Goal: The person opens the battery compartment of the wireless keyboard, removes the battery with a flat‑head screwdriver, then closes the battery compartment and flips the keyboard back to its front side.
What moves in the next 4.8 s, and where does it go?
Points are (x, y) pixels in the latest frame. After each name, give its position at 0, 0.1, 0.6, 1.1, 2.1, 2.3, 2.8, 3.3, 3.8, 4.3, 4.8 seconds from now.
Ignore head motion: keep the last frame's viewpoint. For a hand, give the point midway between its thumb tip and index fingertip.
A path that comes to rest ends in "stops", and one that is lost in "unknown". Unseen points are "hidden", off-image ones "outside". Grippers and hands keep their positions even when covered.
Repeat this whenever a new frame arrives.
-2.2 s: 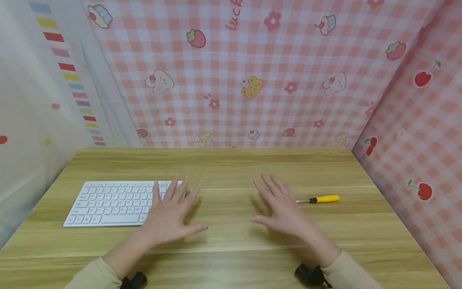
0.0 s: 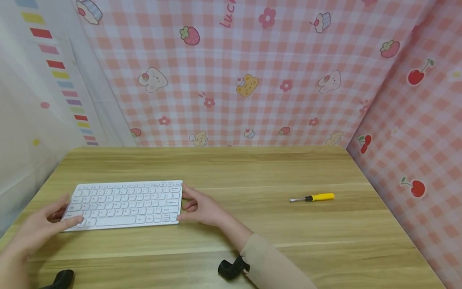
white wireless keyboard: (123, 205) (123, 205) (129, 206) (155, 199) (214, 199) (216, 201) stops
left hand: (81, 203) (82, 204) (86, 205) (111, 199) (169, 199) (171, 200) (173, 201) (173, 200) (174, 200) (201, 187) (246, 197)
right hand: (181, 197) (181, 197) (184, 196) (208, 190) (259, 194) (260, 196) stops

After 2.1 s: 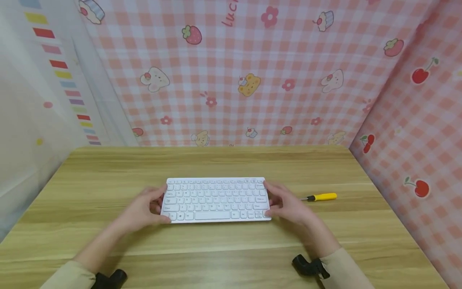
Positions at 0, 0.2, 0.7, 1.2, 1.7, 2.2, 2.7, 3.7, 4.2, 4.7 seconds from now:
white wireless keyboard: (216, 199) (218, 201) (219, 202) (219, 202) (219, 201) (219, 201) (219, 201) (219, 202) (219, 202) (223, 187)
left hand: (171, 198) (173, 200) (175, 201) (175, 200) (176, 200) (203, 187) (248, 197) (267, 202) (267, 202) (268, 170)
right hand: (261, 194) (263, 196) (263, 196) (263, 197) (264, 197) (264, 196) (264, 196) (284, 173) (289, 170) (285, 169)

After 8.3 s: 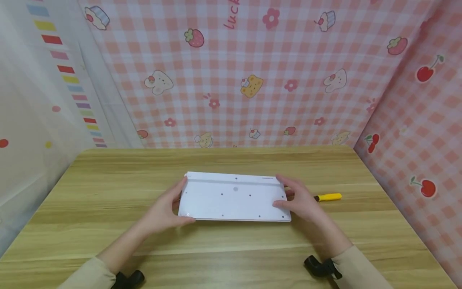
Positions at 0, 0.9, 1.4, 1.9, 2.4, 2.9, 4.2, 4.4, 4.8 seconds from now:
white wireless keyboard: (235, 197) (230, 204) stops
small white battery cover: (267, 179) (259, 183) stops
left hand: (193, 195) (187, 204) (187, 205) (186, 205) (186, 205) (199, 185) (224, 186) stops
right hand: (272, 187) (267, 189) (266, 190) (266, 191) (266, 192) (266, 191) (257, 184) stops

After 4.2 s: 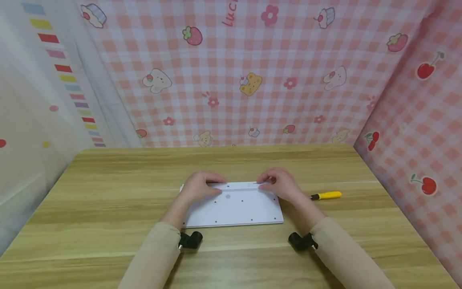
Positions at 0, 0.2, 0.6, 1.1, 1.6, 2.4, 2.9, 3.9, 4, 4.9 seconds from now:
small white battery cover: (258, 185) (258, 184) (258, 185) (258, 185) (263, 177) (288, 172) stops
right hand: (256, 183) (257, 183) (257, 183) (257, 183) (260, 174) (283, 169) (285, 170) (301, 176) (305, 180) (317, 192)

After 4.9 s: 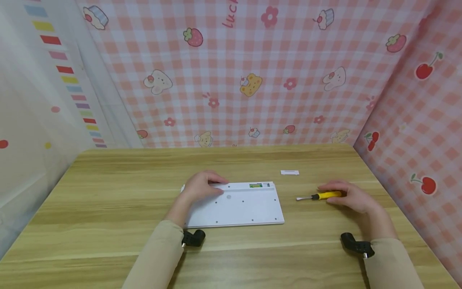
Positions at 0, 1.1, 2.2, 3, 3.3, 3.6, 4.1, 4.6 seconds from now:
yellow-handled screwdriver: (320, 196) (305, 179) (280, 171) (269, 170) (271, 170) (274, 171) (280, 172) (280, 173)
right hand: (318, 192) (307, 174) (285, 161) (267, 159) (268, 160) (274, 162) (284, 162) (286, 162)

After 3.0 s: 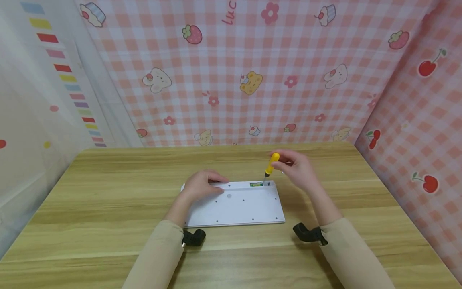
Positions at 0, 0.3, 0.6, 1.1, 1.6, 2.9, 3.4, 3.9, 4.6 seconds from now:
yellow-handled screwdriver: (270, 169) (272, 169) (274, 170) (281, 171) (281, 172) (282, 171) (283, 169) (295, 170) (329, 188)
right hand: (268, 158) (269, 159) (275, 161) (285, 161) (287, 161) (287, 161) (289, 159) (303, 162) (334, 181)

